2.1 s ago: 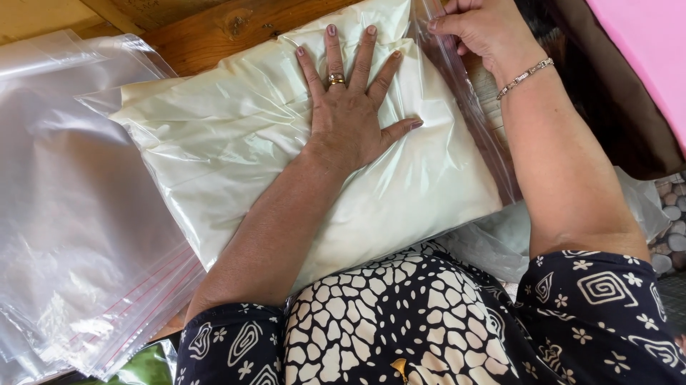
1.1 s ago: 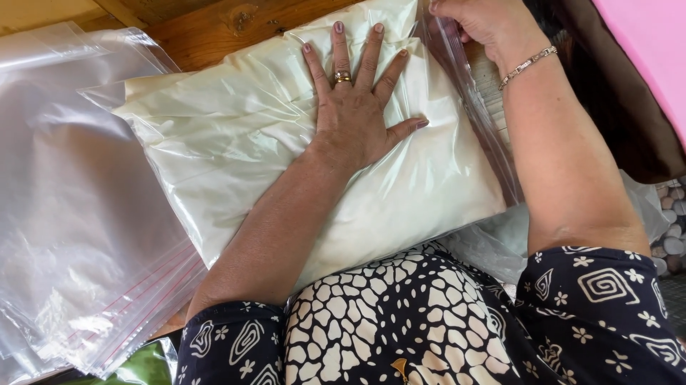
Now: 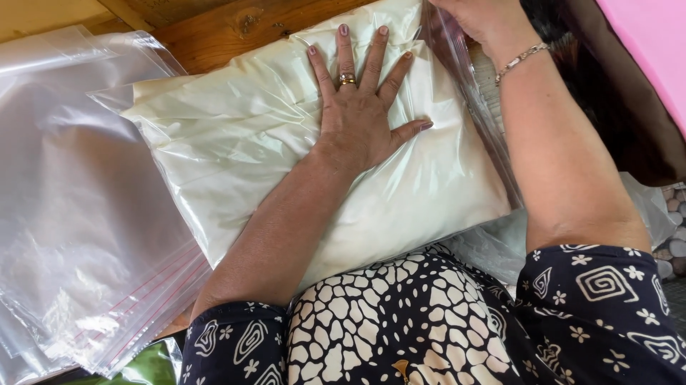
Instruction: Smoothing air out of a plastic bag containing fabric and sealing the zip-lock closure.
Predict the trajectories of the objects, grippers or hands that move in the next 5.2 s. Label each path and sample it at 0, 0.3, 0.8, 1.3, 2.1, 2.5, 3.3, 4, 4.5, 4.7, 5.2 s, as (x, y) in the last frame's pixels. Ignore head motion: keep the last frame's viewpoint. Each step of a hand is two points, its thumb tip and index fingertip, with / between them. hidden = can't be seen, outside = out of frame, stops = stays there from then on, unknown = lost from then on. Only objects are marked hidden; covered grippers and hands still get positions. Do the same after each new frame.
right hand: (429, 5)/(441, 4) (442, 32)/(452, 35) (451, 55)/(459, 57) (448, 44)/(451, 50) (457, 55)/(468, 71) (447, 51)/(455, 56) (440, 23)/(447, 24) (454, 60)/(461, 65) (451, 59)/(458, 60) (450, 58)/(455, 59) (452, 64)/(455, 61)

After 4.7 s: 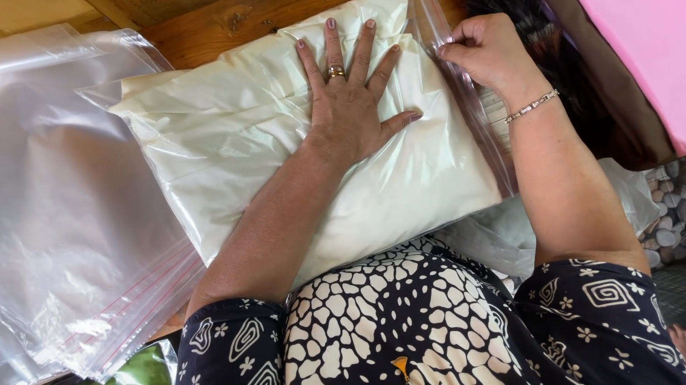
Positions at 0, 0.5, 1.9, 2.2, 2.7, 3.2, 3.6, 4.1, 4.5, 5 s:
clear zip-lock bag of cream fabric: (305, 138) (305, 139) (303, 138) (305, 138) (305, 138) (304, 137) (304, 137) (296, 132) (267, 124) (263, 129)
left hand: (423, 113)/(397, 45) (423, 114)/(398, 45) (422, 112)/(395, 44) (423, 113)/(397, 44) (423, 113)/(398, 45) (423, 113)/(398, 44) (422, 112)/(397, 43) (414, 105)/(387, 36) (381, 69)/outside (354, 93)/(316, 56)
right hand: (439, 52)/(444, 54) (441, 58)/(443, 55) (443, 59)/(450, 65) (446, 57)/(447, 60) (439, 37)/(440, 42) (451, 70)/(457, 78) (459, 87)/(463, 93) (456, 83)/(467, 96) (437, 39)/(436, 45) (407, 43)/(412, 48)

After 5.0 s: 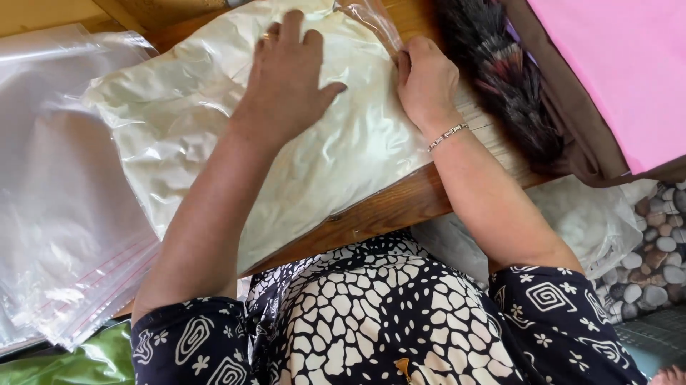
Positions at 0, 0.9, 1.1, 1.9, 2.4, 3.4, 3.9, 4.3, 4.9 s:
clear zip-lock bag of cream fabric: (268, 123) (266, 119) (263, 121) (253, 125) (250, 125) (244, 125) (246, 122) (241, 122) (236, 123)
left hand: (351, 91)/(319, 57) (417, 36)/(428, 37) (390, 54)/(406, 47) (387, 77)/(389, 72) (392, 74)/(383, 71) (390, 74)/(382, 71) (395, 76)/(375, 70) (396, 64)/(386, 66) (399, 71)/(385, 68)
right hand: (405, 55)/(410, 60) (414, 68)/(436, 76) (405, 76)/(403, 79) (401, 88)/(401, 93) (403, 92)/(412, 105) (415, 103)/(420, 113) (400, 90)/(421, 100) (410, 96)/(426, 116) (436, 151)/(436, 163)

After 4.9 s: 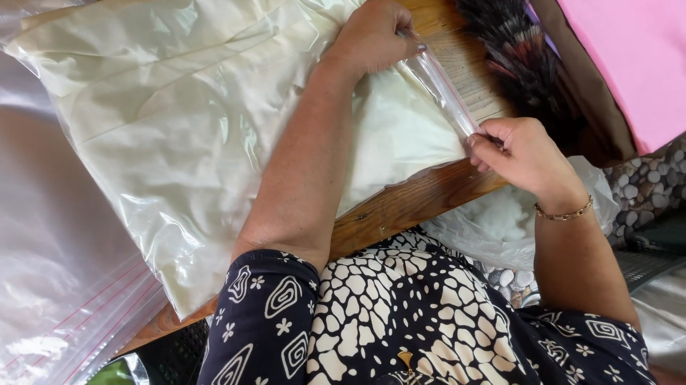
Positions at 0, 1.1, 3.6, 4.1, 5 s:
clear zip-lock bag of cream fabric: (234, 112) (235, 114) (269, 115) (271, 114) (273, 133)
right hand: (469, 145)/(467, 157) (470, 154)/(491, 166) (433, 134)/(433, 92) (424, 108)/(415, 71) (403, 73)/(411, 38)

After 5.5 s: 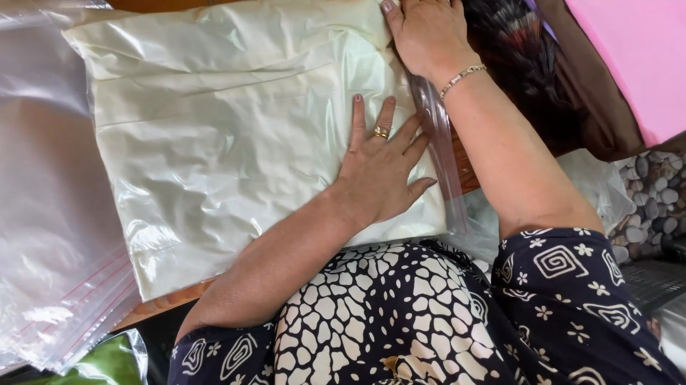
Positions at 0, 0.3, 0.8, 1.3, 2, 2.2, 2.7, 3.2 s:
clear zip-lock bag of cream fabric: (266, 134) (279, 119) (266, 117) (266, 123) (261, 125) (261, 125) (269, 121) (252, 131)
left hand: (436, 181)/(429, 133) (449, 155)/(444, 102) (449, 157)/(441, 101) (448, 156)/(436, 110) (445, 161)/(434, 120) (445, 159)/(434, 110) (451, 154)/(426, 84) (426, 146)/(417, 104)
right hand: outside (428, 123)/(429, 91) (409, 60)/(410, 37) unknown

